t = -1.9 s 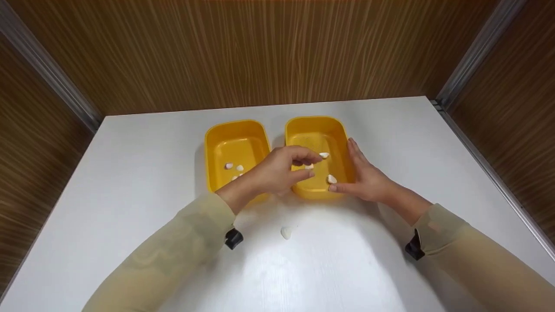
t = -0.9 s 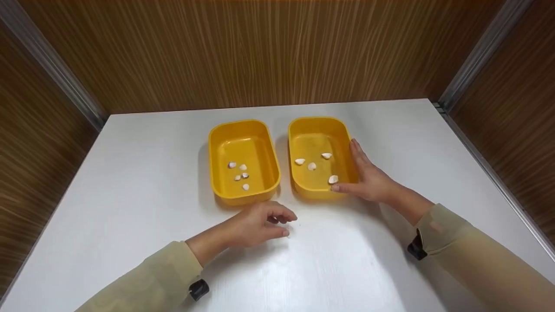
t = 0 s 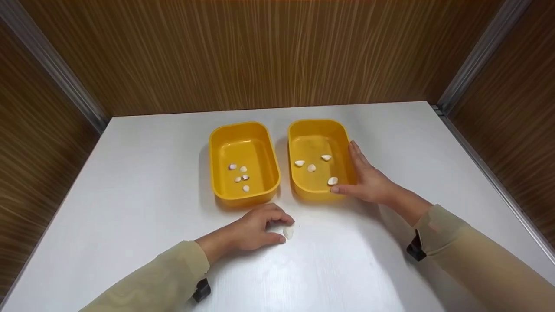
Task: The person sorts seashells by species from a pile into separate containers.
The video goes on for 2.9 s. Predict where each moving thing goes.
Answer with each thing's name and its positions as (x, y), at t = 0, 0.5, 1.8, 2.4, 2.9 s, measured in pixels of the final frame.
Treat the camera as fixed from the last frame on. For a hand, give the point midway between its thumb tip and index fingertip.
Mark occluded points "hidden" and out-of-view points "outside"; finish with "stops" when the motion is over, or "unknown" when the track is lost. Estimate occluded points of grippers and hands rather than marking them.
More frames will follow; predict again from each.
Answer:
white seashell: (289, 232) (289, 232) (287, 232) (295, 203) (304, 163)
left hand: (294, 229) (295, 230) (293, 232) (302, 203) (310, 163)

